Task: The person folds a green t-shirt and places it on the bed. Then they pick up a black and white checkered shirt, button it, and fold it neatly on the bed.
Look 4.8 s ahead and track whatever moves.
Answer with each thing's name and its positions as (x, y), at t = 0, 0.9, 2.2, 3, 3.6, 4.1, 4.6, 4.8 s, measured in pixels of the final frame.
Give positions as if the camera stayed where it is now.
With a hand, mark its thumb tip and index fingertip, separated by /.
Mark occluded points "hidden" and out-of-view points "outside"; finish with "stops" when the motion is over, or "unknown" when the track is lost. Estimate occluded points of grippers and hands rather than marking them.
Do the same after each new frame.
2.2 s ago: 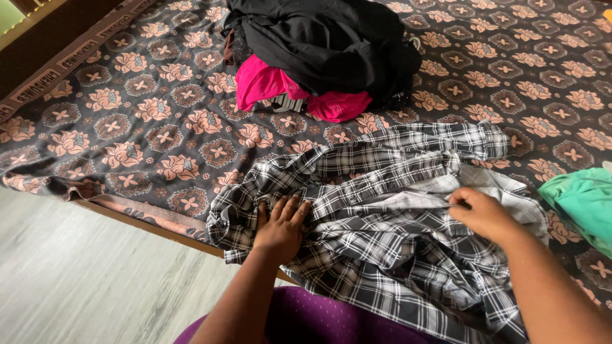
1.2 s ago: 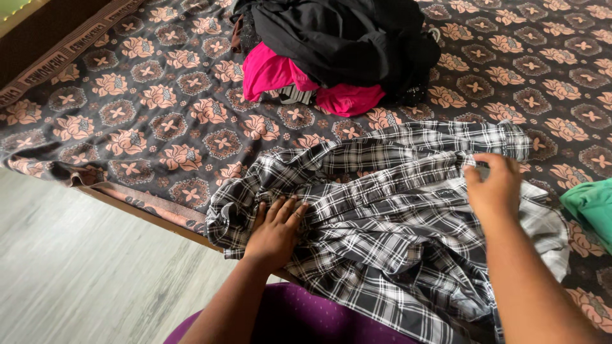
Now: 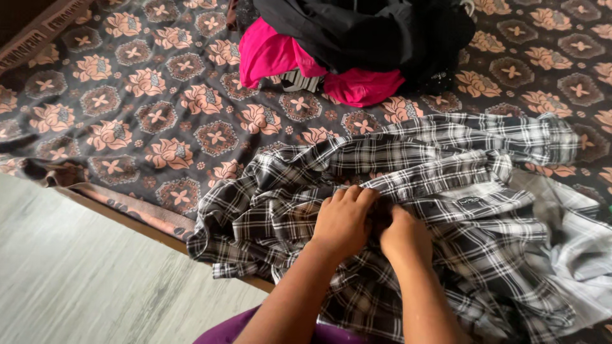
black and white checkered shirt: (397, 225) (387, 221) (384, 225) (375, 223) (373, 224) stops
left hand: (368, 218)/(371, 195) (371, 198)/(370, 189) (366, 199)/(365, 200) (367, 191)/(371, 191) (366, 194)/(370, 187) (358, 194)/(360, 187) (355, 192)/(354, 190) (361, 192)/(365, 185)
right hand: (381, 221)/(385, 211) (381, 207)/(375, 207) (377, 206)/(378, 202) (378, 196)/(374, 181) (382, 194)/(385, 187) (373, 202)/(372, 190) (369, 202)/(371, 194) (377, 201)/(377, 193)

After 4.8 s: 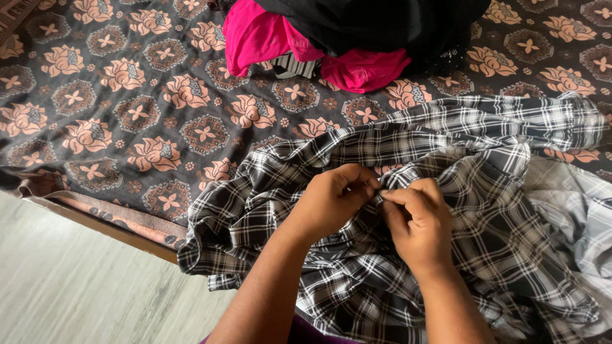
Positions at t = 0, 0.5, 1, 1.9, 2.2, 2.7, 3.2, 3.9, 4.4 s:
black and white checkered shirt: (381, 229) (380, 229) (402, 230) (420, 232) (411, 225) (417, 234) (417, 244) (459, 313) outside
left hand: (370, 190)/(374, 182) (377, 195)/(374, 188) (340, 212)/(348, 186) (360, 215)/(367, 202) (345, 243)/(345, 224) (332, 254)/(332, 237) (347, 239)/(350, 221) outside/(427, 311) outside
right hand: (387, 199)/(388, 192) (396, 194)/(395, 189) (434, 222)/(458, 186) (379, 239)/(379, 220) (386, 251)/(383, 228) (383, 262)/(388, 255) (393, 266)/(392, 247) outside/(467, 327) outside

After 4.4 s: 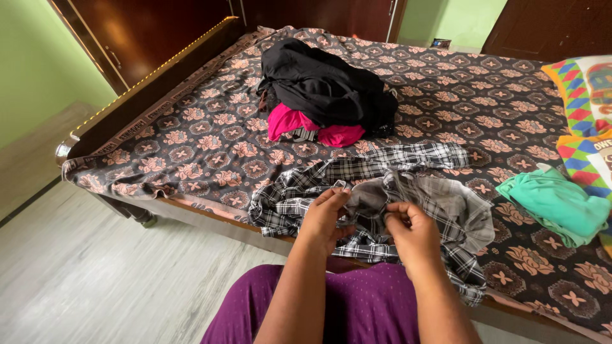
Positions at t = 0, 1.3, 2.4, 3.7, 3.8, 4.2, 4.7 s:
left hand: (348, 191)/(350, 196) (375, 209)/(372, 198) (375, 215)/(375, 206) (370, 233)/(377, 223) (371, 233)/(376, 224) (372, 225)/(376, 228) (370, 222)/(373, 220)
right hand: (389, 216)/(386, 210) (395, 211)/(406, 207) (389, 213)/(398, 210) (386, 227)/(382, 217) (388, 228)/(386, 220) (388, 235)/(387, 230) (388, 231)/(386, 224)

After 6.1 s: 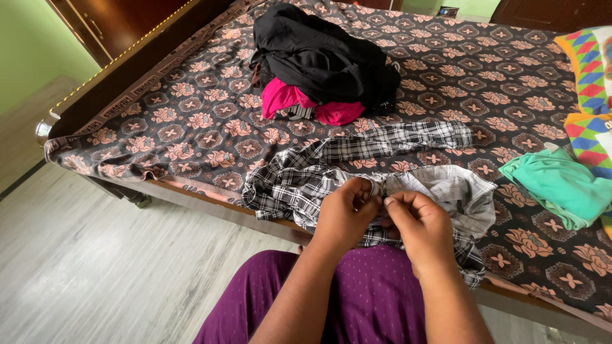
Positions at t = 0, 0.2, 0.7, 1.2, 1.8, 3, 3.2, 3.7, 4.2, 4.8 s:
left hand: (377, 203)/(372, 194) (376, 202)/(378, 192) (373, 197)/(376, 194) (375, 208)/(376, 204) (369, 211)/(371, 209) (360, 227)/(382, 209) (357, 219)/(371, 198) (354, 201)/(356, 189) (358, 181)/(358, 169) (355, 175)/(357, 174)
right hand: (390, 203)/(388, 201) (395, 201)/(391, 199) (392, 202)/(388, 196) (382, 211)/(381, 206) (380, 217)/(381, 206) (413, 208)/(418, 184) (430, 200)/(434, 187) (416, 199)/(438, 171) (406, 203)/(413, 183) (389, 209)/(386, 195)

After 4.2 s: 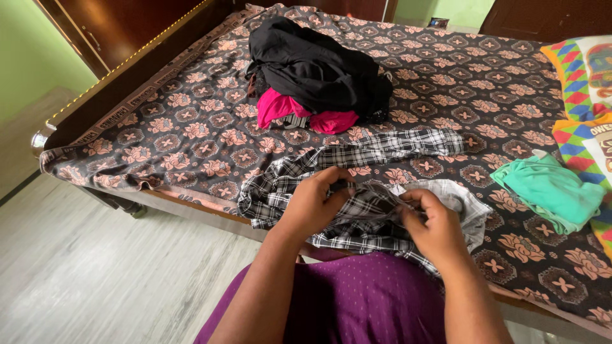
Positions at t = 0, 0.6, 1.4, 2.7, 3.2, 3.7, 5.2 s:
black and white checkered shirt: (368, 203) (365, 203) (367, 203) (366, 206) (375, 198) (442, 178) (398, 230)
left hand: (350, 191)/(349, 179) (346, 185)/(349, 184) (351, 197)/(347, 193) (355, 204)/(352, 189) (359, 200)/(354, 175) (317, 126)/(314, 99) (345, 165)/(340, 158)
right hand: (398, 211)/(404, 191) (381, 218)/(379, 204) (398, 205)/(389, 194) (369, 224)/(371, 204) (415, 160)/(413, 153) outside (373, 161)/(369, 152)

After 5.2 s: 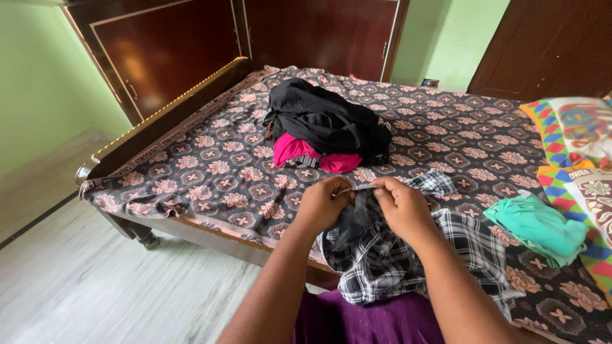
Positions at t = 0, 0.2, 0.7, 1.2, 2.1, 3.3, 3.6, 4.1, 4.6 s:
left hand: (354, 195)/(350, 190) (356, 205)/(356, 205) (351, 217)/(349, 212) (339, 207)/(349, 215) (347, 221)/(351, 223) (327, 221)/(345, 224) (329, 220)/(346, 224) (333, 223)/(344, 229) (330, 221)/(349, 230)
right hand: (375, 193)/(373, 187) (376, 204)/(368, 201) (408, 208)/(402, 211) (407, 224)/(400, 226) (397, 218)/(396, 220) (423, 219)/(418, 219) (419, 221)/(410, 219) (417, 223)/(406, 227) (402, 232)/(398, 227)

